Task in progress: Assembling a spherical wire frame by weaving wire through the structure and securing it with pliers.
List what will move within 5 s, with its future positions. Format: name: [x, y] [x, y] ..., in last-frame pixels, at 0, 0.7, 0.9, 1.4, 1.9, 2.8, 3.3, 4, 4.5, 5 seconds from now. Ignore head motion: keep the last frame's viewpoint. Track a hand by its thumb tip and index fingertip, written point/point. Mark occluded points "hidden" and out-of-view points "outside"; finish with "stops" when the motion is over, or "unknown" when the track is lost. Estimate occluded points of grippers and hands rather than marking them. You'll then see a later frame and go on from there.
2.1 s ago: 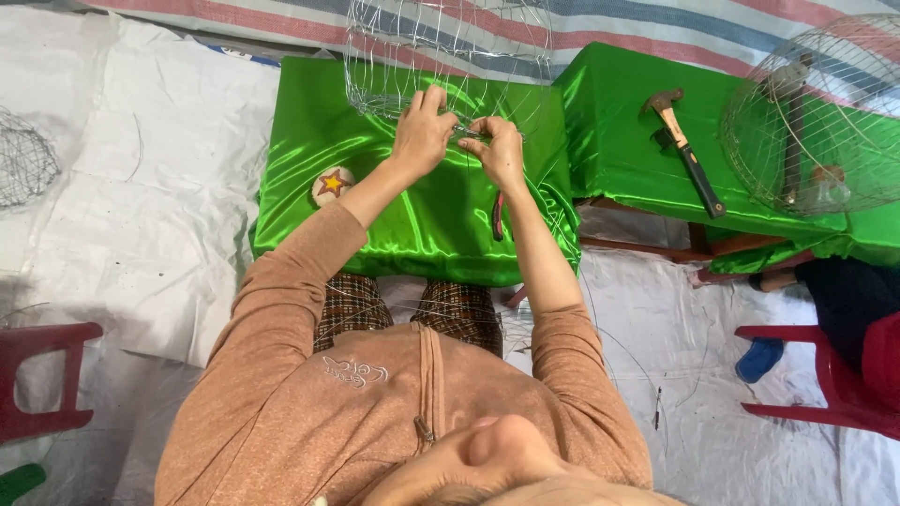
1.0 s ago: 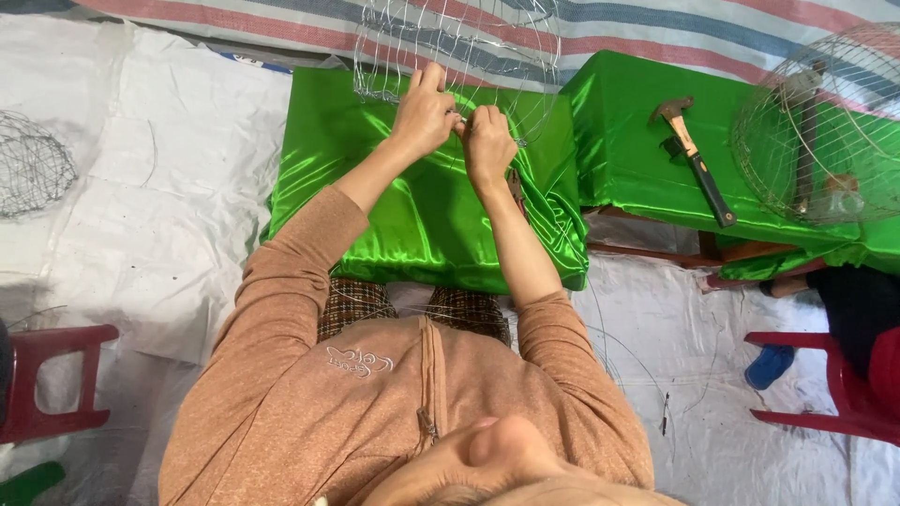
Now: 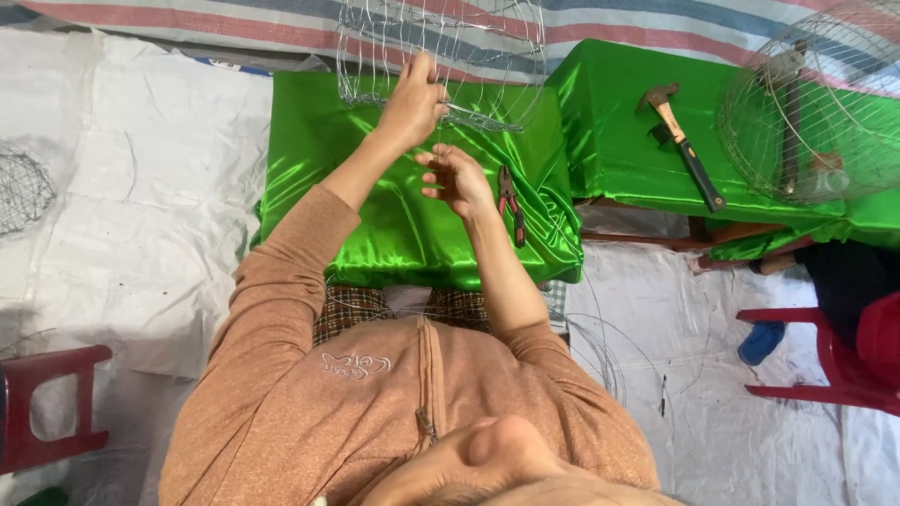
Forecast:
spherical silver wire frame: [442, 51] [442, 51] [444, 51] [446, 56] [442, 54] [443, 67] [435, 67] [428, 75] [432, 78] [432, 82]
left hand: [444, 106]/[431, 108] [451, 92]/[437, 91] [438, 95]/[434, 93] [440, 148]/[453, 119] [457, 155]/[453, 147] [453, 170]/[441, 161] [452, 163]/[439, 166] [448, 172]/[434, 180] [449, 183]/[434, 190] [447, 197]/[435, 200]
right hand: [435, 158]/[435, 152] [428, 165]/[434, 161] [430, 163]/[437, 159] [446, 147]/[443, 141] [501, 104]/[499, 110] [419, 62]/[427, 80] [443, 79]/[433, 84] [459, 67]/[445, 76] [464, 67]/[453, 88] [505, 130]/[494, 141]

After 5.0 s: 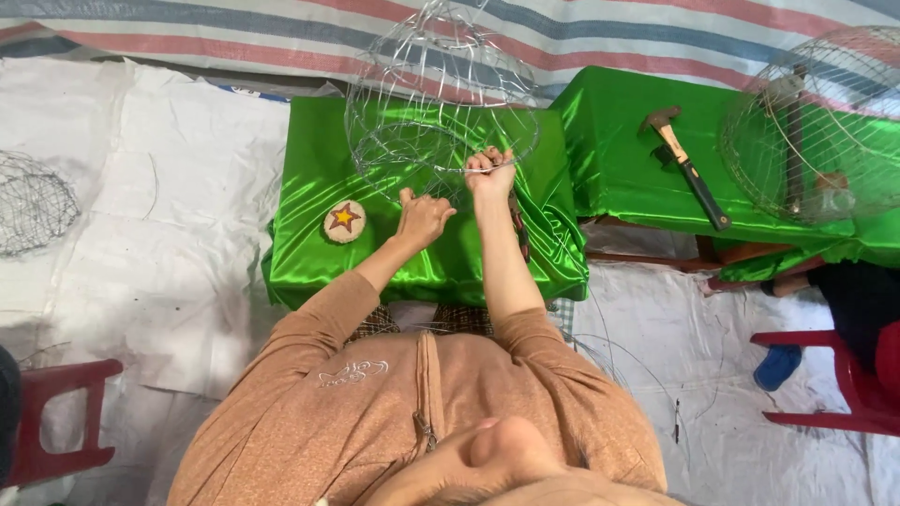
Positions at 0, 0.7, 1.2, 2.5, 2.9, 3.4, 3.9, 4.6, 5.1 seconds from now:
spherical silver wire frame: [442, 104] [442, 111] [443, 93] [485, 104] [475, 96] [467, 95] [464, 84] [447, 78] [463, 86]
left hand: [455, 211]/[443, 214] [456, 211]/[445, 215] [477, 180]/[474, 179] [470, 198]/[480, 184] [467, 190]/[474, 178] [464, 182]/[463, 169] [471, 164]/[460, 160] [458, 149]/[453, 135] [466, 164]/[462, 157]
right hand: [510, 149]/[499, 158] [512, 188]/[505, 196] [516, 181]/[507, 204] [420, 247]/[425, 228] [480, 183]/[482, 178] [476, 173]/[480, 173] [481, 163]/[486, 155] [441, 196]/[441, 180] [456, 170]/[461, 184]

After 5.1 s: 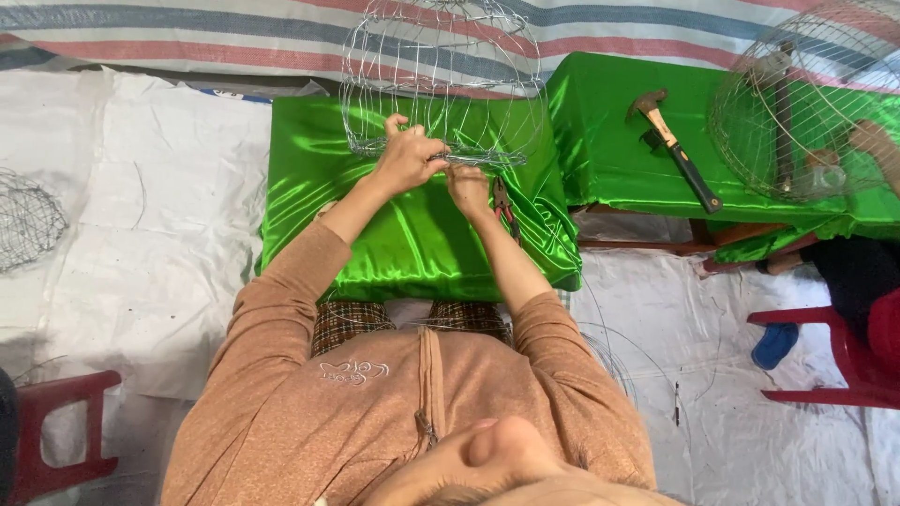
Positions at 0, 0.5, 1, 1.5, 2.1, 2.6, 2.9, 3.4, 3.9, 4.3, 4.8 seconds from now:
spherical silver wire frame: [443, 84] [429, 86] [428, 98] [430, 109] [436, 122] [433, 120] [438, 126] [436, 131] [440, 137] [442, 140] [434, 131]
left hand: [450, 162]/[445, 155] [452, 166]/[441, 157] [450, 191]/[444, 181] [451, 206]/[443, 198] [447, 224]/[438, 219] [449, 222]/[442, 214] [449, 228]/[439, 223] [439, 236]/[440, 229] [439, 237]/[435, 231] [428, 236]/[431, 233] [421, 240]/[421, 233]
right hand: [442, 169]/[448, 182] [462, 190]/[452, 192] [448, 195]/[444, 195] [446, 198]/[444, 200] [444, 199]/[432, 201] [442, 222]/[443, 219] [456, 198]/[452, 196] [465, 190]/[460, 188] [453, 240]/[445, 244] [449, 231]/[452, 222] [504, 177]/[524, 164]

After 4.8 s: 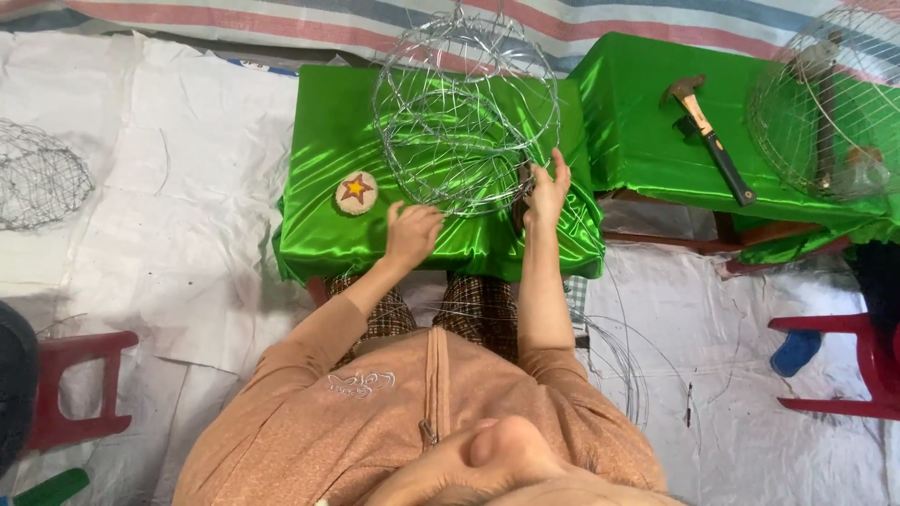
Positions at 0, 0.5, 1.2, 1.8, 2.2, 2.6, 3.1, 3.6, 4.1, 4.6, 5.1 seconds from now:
left hand: [445, 223]/[445, 217] [468, 123]/[457, 87] [467, 113]/[461, 112] [475, 124]/[466, 131] [469, 118]/[464, 131] [470, 122]/[462, 118] [470, 120]/[466, 125] [465, 121]/[463, 130] [468, 119]/[465, 127] [461, 116]/[462, 127] [473, 96]/[482, 104]
right hand: [535, 164]/[556, 151] [538, 156]/[564, 139] [473, 56]/[468, 59] [459, 46]/[473, 70] [491, 36]/[480, 46] [469, 68]/[471, 67] [459, 70]/[462, 68] [455, 104]/[462, 95] [457, 82]/[463, 86] [456, 58]/[461, 74] [459, 74]/[464, 65]

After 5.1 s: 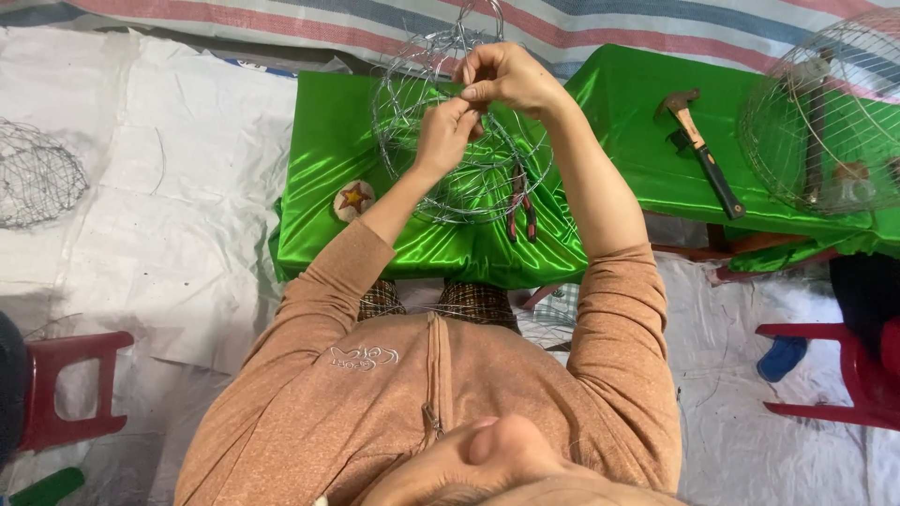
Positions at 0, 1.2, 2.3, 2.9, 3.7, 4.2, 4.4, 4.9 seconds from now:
left hand: [474, 113]/[483, 121] [442, 88]/[435, 85] [405, 48]/[400, 62] [403, 35]/[399, 48] [403, 43]/[404, 55] [399, 47]/[396, 62] stops
right hand: [462, 95]/[467, 87] [546, 130]/[552, 113] [635, 99]/[642, 89] [473, 172]/[478, 161] [470, 172]/[478, 156] [466, 182]/[470, 171] [466, 184]/[467, 178] [463, 189]/[467, 180]

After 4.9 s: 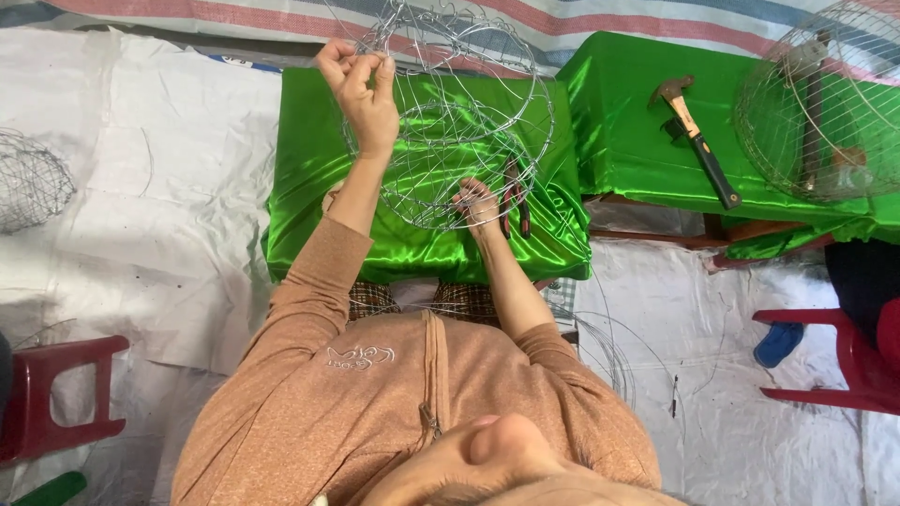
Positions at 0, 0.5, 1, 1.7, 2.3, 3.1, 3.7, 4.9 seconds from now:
spherical silver wire frame: [450, 115] [451, 117] [450, 120] [453, 123] [455, 127] [458, 139] [448, 135] [445, 140]
left hand: [392, 53]/[389, 64] [394, 53]/[390, 65] [395, 55]/[392, 66] [402, 65]/[399, 76] [415, 84]/[412, 93] [445, 94]/[442, 102] [444, 77]/[441, 94] [466, 86]/[472, 108]
right hand: [459, 187]/[464, 179] [458, 191]/[462, 183] [472, 195]/[469, 195] [477, 195]/[473, 188] [512, 208]/[482, 193] [484, 181]/[505, 153] [464, 167]/[469, 157] [480, 158]/[481, 153]

